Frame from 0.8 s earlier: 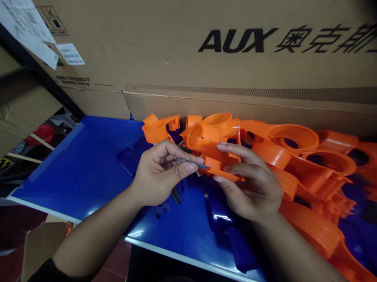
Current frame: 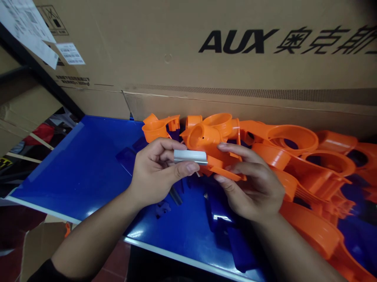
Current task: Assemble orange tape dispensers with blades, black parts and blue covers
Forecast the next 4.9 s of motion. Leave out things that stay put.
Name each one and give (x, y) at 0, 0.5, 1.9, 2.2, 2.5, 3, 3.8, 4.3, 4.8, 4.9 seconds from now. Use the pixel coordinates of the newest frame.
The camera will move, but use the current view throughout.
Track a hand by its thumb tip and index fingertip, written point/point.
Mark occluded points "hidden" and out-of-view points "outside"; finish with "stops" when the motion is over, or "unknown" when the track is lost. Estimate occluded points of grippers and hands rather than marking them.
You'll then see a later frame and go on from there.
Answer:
serrated metal blade: (190, 157) (194, 167) (191, 163) (189, 164) (188, 161) (188, 159) (188, 159) (194, 164) (186, 158) (187, 159)
left hand: (201, 165)/(184, 151) (202, 172)/(188, 166) (196, 169)/(191, 168) (195, 167)/(187, 167) (190, 160)/(185, 163) (187, 156)/(189, 147) (190, 158)/(190, 148) (192, 164)/(195, 156) (185, 152)/(185, 145) (186, 155)/(187, 146)
right hand: (212, 174)/(225, 171) (212, 174)/(224, 173) (212, 174)/(224, 173) (212, 175)/(218, 175) (211, 174)/(213, 175) (208, 176)/(212, 174) (207, 175)/(210, 174) (209, 175)/(212, 172) (211, 174)/(216, 175) (211, 173)/(217, 174)

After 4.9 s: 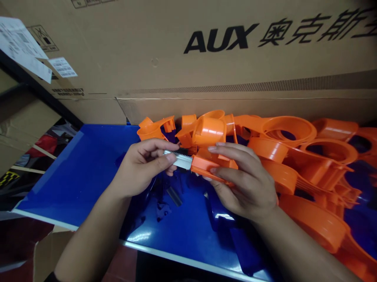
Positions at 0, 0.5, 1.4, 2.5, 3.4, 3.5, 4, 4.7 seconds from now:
serrated metal blade: (178, 160) (177, 163) (178, 161) (190, 168) (198, 171) stops
left hand: (177, 157)/(178, 147) (174, 151)/(175, 157) (175, 150)/(165, 169) (187, 163)/(183, 175) (194, 167)/(191, 173) (194, 166)/(189, 173) (195, 165)/(188, 174) (196, 168)/(192, 174)
right hand: (206, 172)/(210, 173) (205, 172)/(208, 174) (204, 175)/(207, 177) (200, 176)/(208, 173) (200, 176)/(206, 169) stops

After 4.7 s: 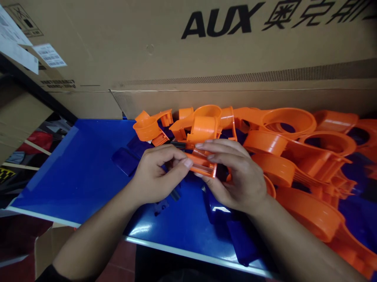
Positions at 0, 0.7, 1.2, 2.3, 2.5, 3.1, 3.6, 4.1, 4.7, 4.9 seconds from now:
left hand: (194, 162)/(190, 168) (188, 159)/(183, 162) (184, 155)/(177, 160) (189, 156)/(183, 164) (192, 158)/(185, 164) (190, 167)/(196, 161) (191, 175)/(205, 160) (184, 174)/(198, 164) (189, 172)/(191, 168) (184, 164)/(187, 161)

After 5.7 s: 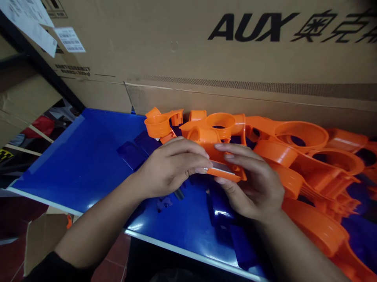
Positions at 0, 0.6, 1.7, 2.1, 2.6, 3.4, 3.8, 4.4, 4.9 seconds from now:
orange tape dispenser body: (218, 155) (220, 158) (220, 159) (223, 156) (217, 158) (217, 164) (215, 165) stops
serrated metal blade: (219, 167) (222, 169) (221, 167) (221, 163) (200, 148) (209, 164) (215, 165) (213, 162) (213, 163)
left hand: (209, 170)/(213, 167) (208, 173)/(218, 170) (209, 166)/(212, 168) (210, 170)/(211, 165) (193, 148)/(192, 144) (197, 163)/(202, 157) (202, 165)/(203, 162) (199, 164)/(200, 158) (202, 162)/(202, 157)
right hand: (212, 176)/(224, 155) (212, 177)/(221, 158) (212, 176)/(219, 157) (218, 174)/(224, 155) (228, 165)/(232, 155) (242, 158)/(245, 147) (237, 161)/(237, 152) (234, 162)/(233, 155) (230, 165)/(228, 157)

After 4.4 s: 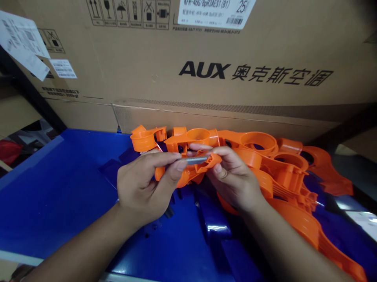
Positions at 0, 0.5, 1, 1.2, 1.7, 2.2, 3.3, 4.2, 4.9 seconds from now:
left hand: (182, 164)/(181, 156) (184, 162)/(183, 157) (183, 162)/(181, 156) (183, 161)/(181, 154) (178, 160)/(178, 154) (186, 170)/(189, 168) (184, 171)/(191, 174) (186, 171)/(193, 170) (184, 170)/(191, 170)
right hand: (211, 162)/(210, 157) (209, 166)/(206, 159) (208, 167)/(206, 161) (207, 167)/(205, 161) (210, 166)/(208, 160) (209, 166)/(209, 159) (210, 167)/(208, 160) (205, 170)/(202, 165) (206, 169)/(205, 163)

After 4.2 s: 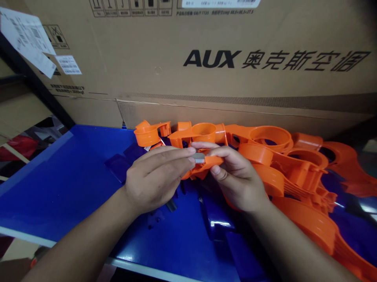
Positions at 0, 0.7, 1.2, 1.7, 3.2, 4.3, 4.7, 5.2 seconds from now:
orange tape dispenser body: (200, 167) (201, 167) (202, 166) (202, 166) (205, 165) (207, 162) (203, 160) (202, 160)
serrated metal blade: (194, 158) (195, 155) (196, 154) (197, 155) (202, 158) (194, 168) (182, 163) (181, 160)
left hand: (189, 166)/(195, 165) (186, 165)/(193, 165) (185, 165)/(194, 165) (186, 167)/(195, 169) (191, 169)/(207, 156) (199, 176)/(206, 170) (166, 135)/(169, 125) (168, 112)/(172, 112)
right hand: (208, 166)/(206, 160) (210, 164)/(209, 158) (213, 163)/(213, 156) (212, 163)/(211, 158) (201, 172)/(203, 153) (201, 174)/(200, 170) (198, 175)/(191, 173) (195, 177)/(189, 174)

